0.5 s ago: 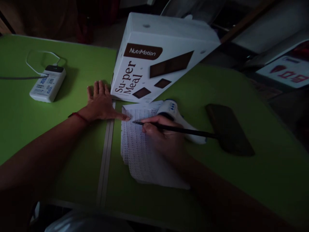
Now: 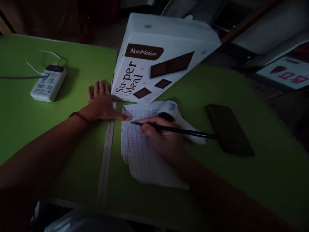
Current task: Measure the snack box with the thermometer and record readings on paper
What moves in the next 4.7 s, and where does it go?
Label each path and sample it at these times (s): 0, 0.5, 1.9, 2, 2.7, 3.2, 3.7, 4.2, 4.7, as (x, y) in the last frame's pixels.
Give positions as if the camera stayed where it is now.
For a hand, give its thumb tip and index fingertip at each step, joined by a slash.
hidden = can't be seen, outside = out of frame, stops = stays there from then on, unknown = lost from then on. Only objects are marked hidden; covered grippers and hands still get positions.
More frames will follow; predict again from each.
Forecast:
black pen: (174, 130) (175, 130) (174, 131) (174, 131) (175, 130) (174, 132) (173, 138) (172, 138) (180, 135)

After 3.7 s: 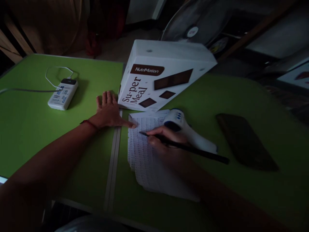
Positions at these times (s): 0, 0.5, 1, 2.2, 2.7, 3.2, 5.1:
black pen: (182, 146) (181, 147) (190, 144) (181, 145) (182, 145) (183, 145) (174, 151)

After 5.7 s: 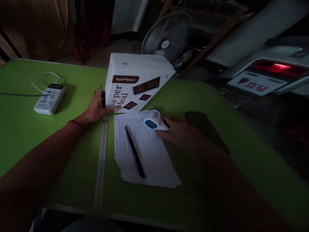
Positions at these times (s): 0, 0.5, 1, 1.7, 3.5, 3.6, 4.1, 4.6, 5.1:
white Super Meal snack box: (142, 81) (147, 83) (152, 96) (152, 97) (143, 86) stops
black pen: (135, 152) (135, 152) (135, 152) (135, 152) (135, 152) (135, 152) (139, 152) (159, 144) (161, 139)
white and blue infrared thermometer: (158, 122) (195, 120) (171, 122) (169, 123) (156, 132) (156, 132) (158, 133) stops
right hand: (156, 132)/(159, 130) (170, 132)/(166, 119) (153, 130)/(149, 130) (152, 130)/(147, 132) (157, 139)/(156, 137) (158, 140)/(154, 131) (133, 146)/(126, 139) (135, 135)/(130, 140) (133, 137)/(134, 136)

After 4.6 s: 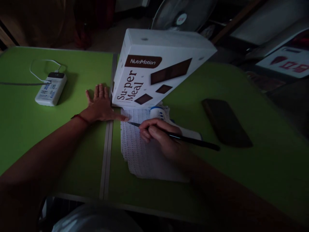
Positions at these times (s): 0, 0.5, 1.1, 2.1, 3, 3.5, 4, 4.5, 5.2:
right hand: (144, 126)/(138, 130) (141, 128)/(142, 127) (139, 128)/(139, 130) (138, 128)/(139, 130) (142, 127)/(143, 130) (140, 128)/(141, 131) (142, 127)/(143, 132) (138, 129)/(139, 131) (139, 130)/(141, 132)

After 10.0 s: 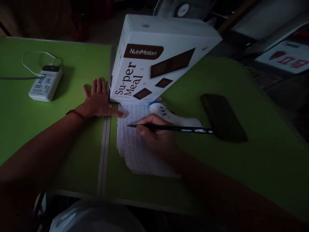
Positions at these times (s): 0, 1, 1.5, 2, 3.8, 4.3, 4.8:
white Super Meal snack box: (156, 58) (156, 58) (156, 58) (156, 58) (163, 67) (163, 78) (163, 80)
black pen: (170, 128) (171, 129) (172, 130) (173, 128) (147, 148) stops
white and blue infrared thermometer: (171, 117) (171, 117) (171, 117) (171, 117) hidden (207, 97) (209, 98)
left hand: (128, 117)/(108, 81) (128, 118)/(107, 81) (127, 118)/(108, 81) (128, 118)/(108, 81) (133, 101)/(124, 84) (132, 111)/(128, 86) (132, 112)/(127, 90)

